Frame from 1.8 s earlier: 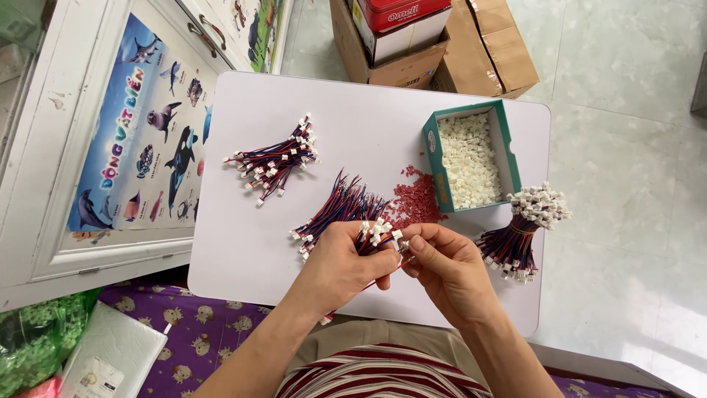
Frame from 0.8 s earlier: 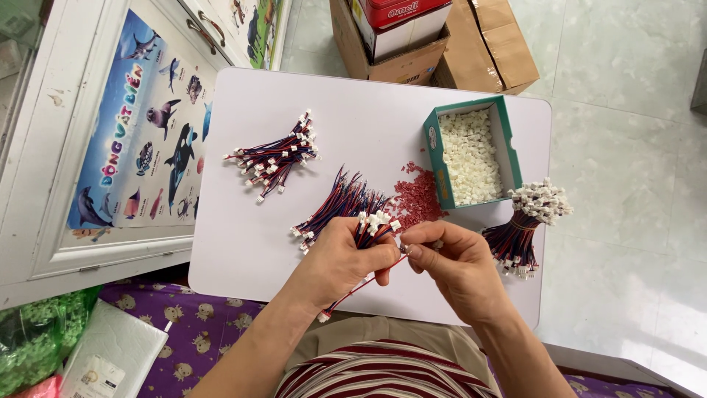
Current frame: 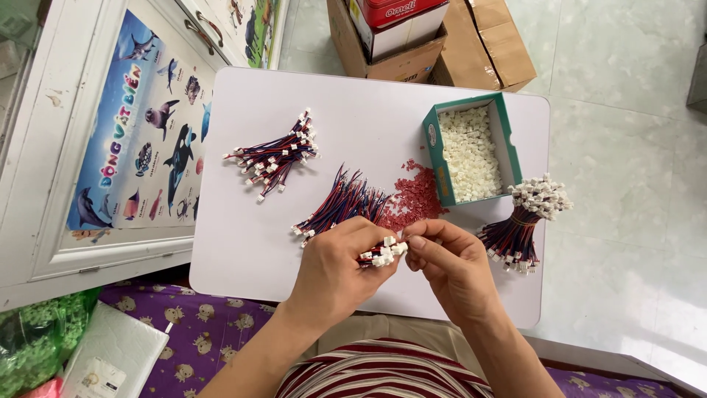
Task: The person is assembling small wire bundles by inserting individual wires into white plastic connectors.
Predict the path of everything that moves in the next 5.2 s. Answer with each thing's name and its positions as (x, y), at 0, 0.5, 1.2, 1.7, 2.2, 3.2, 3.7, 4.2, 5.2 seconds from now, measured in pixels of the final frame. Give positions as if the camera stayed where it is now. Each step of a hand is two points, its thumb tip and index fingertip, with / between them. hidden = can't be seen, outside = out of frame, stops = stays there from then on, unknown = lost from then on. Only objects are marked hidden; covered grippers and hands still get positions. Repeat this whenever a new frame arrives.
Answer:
bunch of wires with white connectors: (381, 254) (365, 228) (312, 210) (322, 246) (333, 233) (334, 207) (369, 231) (366, 230) (379, 231)
red and blue wire lead: hidden hidden hidden hidden (365, 265) (373, 267) (369, 288) (366, 283) (365, 290)
left hand: (400, 256)/(393, 238) (391, 252)/(382, 258) (326, 222)/(319, 227) (340, 259)/(331, 256) (355, 240)/(352, 238) (367, 222)/(369, 220) (396, 247)/(396, 261) (387, 246)/(386, 260) (399, 261)/(397, 273)
right hand: (420, 242)/(413, 231) (419, 247)/(412, 235) (400, 244)/(390, 250) (366, 263)/(354, 274) (386, 276)/(380, 283) (379, 294)/(377, 300) (415, 237)/(405, 238) (425, 239)/(409, 230) (426, 256)/(414, 245)

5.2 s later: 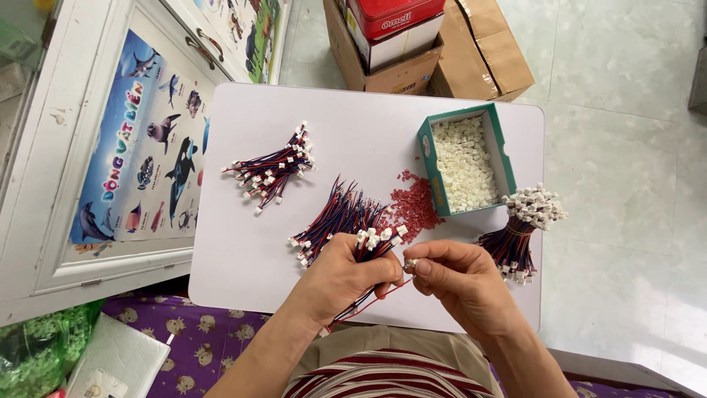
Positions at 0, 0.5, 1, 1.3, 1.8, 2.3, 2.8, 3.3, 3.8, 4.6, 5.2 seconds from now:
bunch of wires with white connectors: (377, 240) (377, 239) (383, 239) (384, 237) (383, 252) (382, 250) (386, 267) (374, 252) (384, 252) (284, 229) (297, 239)
red and blue wire lead: (363, 300) (361, 299) (362, 295) (364, 293) (374, 303) (379, 292) (388, 280) (397, 266) hidden hidden hidden
left hand: (398, 270)/(395, 282) (398, 270)/(395, 281) (400, 265)/(399, 276) (402, 262)/(400, 272) (399, 272)/(397, 279) (397, 265)/(396, 270) (395, 273)/(395, 253) (398, 259)/(390, 267) (397, 258)/(385, 257) (301, 230)/(293, 231) (304, 247)/(293, 231)
right hand: (425, 264)/(413, 253) (421, 266)/(411, 255) (414, 267)/(406, 257) (414, 263)/(405, 252) (410, 270)/(403, 263) (407, 267)/(400, 262) (419, 260)/(410, 251) (426, 254)/(418, 246) (420, 258)/(410, 249) (458, 188)/(452, 175) (462, 173)/(461, 158)

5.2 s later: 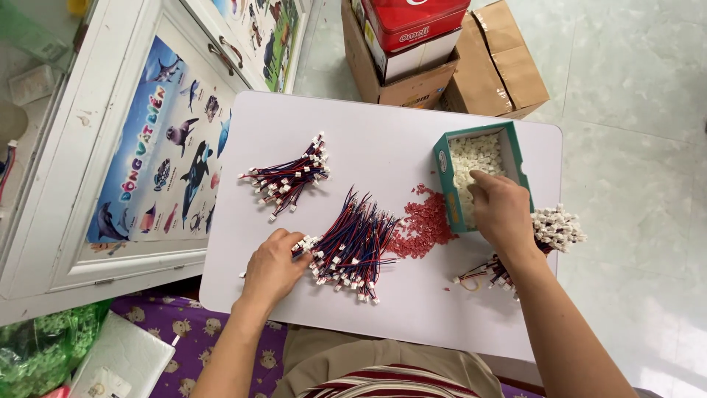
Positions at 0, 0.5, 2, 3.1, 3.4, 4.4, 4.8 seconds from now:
bunch of wires with white connectors: (304, 245) (312, 252) (356, 258) (350, 256) (360, 259) (372, 252) (373, 250)
red and blue wire lead: hidden hidden (377, 293) (379, 279) (375, 298) (386, 290) (388, 288)
handful of white connectors: hidden hidden hidden (423, 278) (428, 283) (438, 263) (437, 267)
left hand: (311, 255)/(300, 238) (340, 256)/(337, 245) (387, 264)/(392, 269) (380, 264)/(381, 275) (384, 272)/(384, 289) (392, 268)/(388, 281) (396, 268)/(392, 281)
right hand: (472, 185)/(470, 171) (461, 185)/(451, 199) (408, 255)/(397, 258) (417, 252)/(392, 247) (418, 259)/(399, 239) (423, 260)/(412, 252) (415, 266)/(407, 256)

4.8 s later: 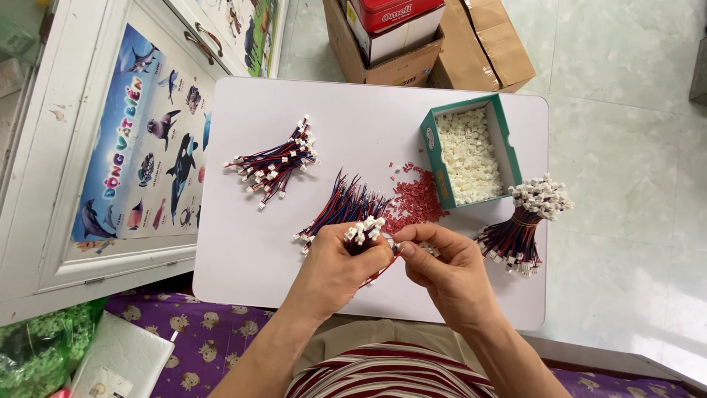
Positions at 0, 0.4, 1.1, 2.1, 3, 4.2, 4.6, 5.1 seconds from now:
bunch of wires with white connectors: (363, 233) (363, 245) (364, 241) (334, 240) (353, 238) (360, 239) (365, 242) (366, 237)
red and blue wire lead: (380, 271) (392, 251) (381, 271) hidden hidden hidden hidden hidden
red and blue wire lead: hidden hidden hidden hidden (371, 283) (358, 291) stops
handful of white connectors: (429, 249) hidden hidden hidden hidden (424, 251) (429, 264) (430, 247)
left hand: (387, 250)/(384, 263) (390, 251)/(381, 254) (390, 257)/(373, 264) (342, 249)/(335, 247) (384, 250)/(384, 253) (389, 251)/(391, 256) (387, 256)/(387, 265) (389, 252)/(390, 265)
right hand: (407, 248)/(399, 239) (416, 244)/(409, 236) (417, 248)/(408, 239) (408, 246)/(392, 251) (408, 246)/(393, 250) (422, 231)/(398, 232) (423, 231)/(413, 236) (419, 244)/(410, 236)

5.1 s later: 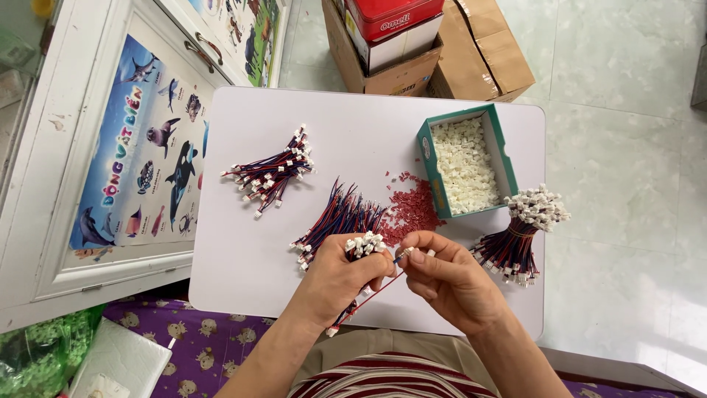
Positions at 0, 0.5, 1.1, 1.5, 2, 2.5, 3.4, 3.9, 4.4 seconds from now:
red and blue wire lead: (362, 298) (360, 303) (346, 320) (359, 298) (360, 302) (361, 299) (371, 303) (369, 302) (368, 288)
small white plastic connector: (408, 252) (405, 255) (407, 252) (403, 257) (403, 256) (401, 259) (402, 260) (409, 266) (418, 257)
left hand: (387, 261)/(388, 274) (390, 265)/(383, 280) (390, 262)/(379, 273) (392, 259)/(388, 277) (389, 258)/(389, 274) (391, 259)/(389, 264) (395, 260)/(391, 263) (393, 273)/(400, 278) (389, 259)/(393, 259)
right hand: (417, 252)/(408, 244) (418, 256)/(410, 247) (417, 255)/(413, 246) (414, 260)/(410, 250) (415, 259)/(411, 249) (414, 261)/(408, 251) (411, 262)/(406, 253) (418, 268)/(415, 258) (422, 261)/(417, 249)

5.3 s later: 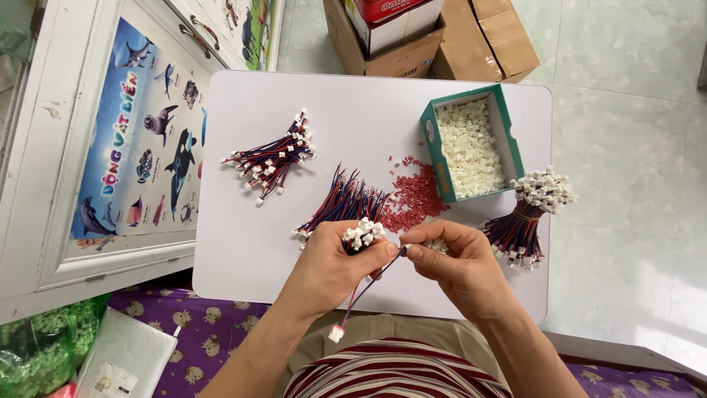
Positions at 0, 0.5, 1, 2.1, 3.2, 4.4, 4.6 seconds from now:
bunch of wires with white connectors: (361, 234) (359, 240) (310, 221) (313, 238) (345, 244) (364, 245) (371, 245)
red and blue wire lead: hidden hidden hidden (363, 270) (381, 242) (394, 248) (393, 242)
handful of white connectors: (436, 245) (430, 254) hidden hidden (417, 273) hidden hidden
left hand: (393, 249)/(388, 260) (390, 250)/(386, 265) (336, 233)/(338, 233) (332, 241)/(337, 242) (371, 256)/(370, 262) (389, 246)/(384, 245) (390, 249)/(385, 247)
right hand: (413, 253)/(408, 242) (409, 255)/(403, 247) (422, 224)/(406, 225) (370, 281)/(366, 289) (379, 279)/(376, 276) (414, 216)/(403, 218) (403, 233)/(397, 234)

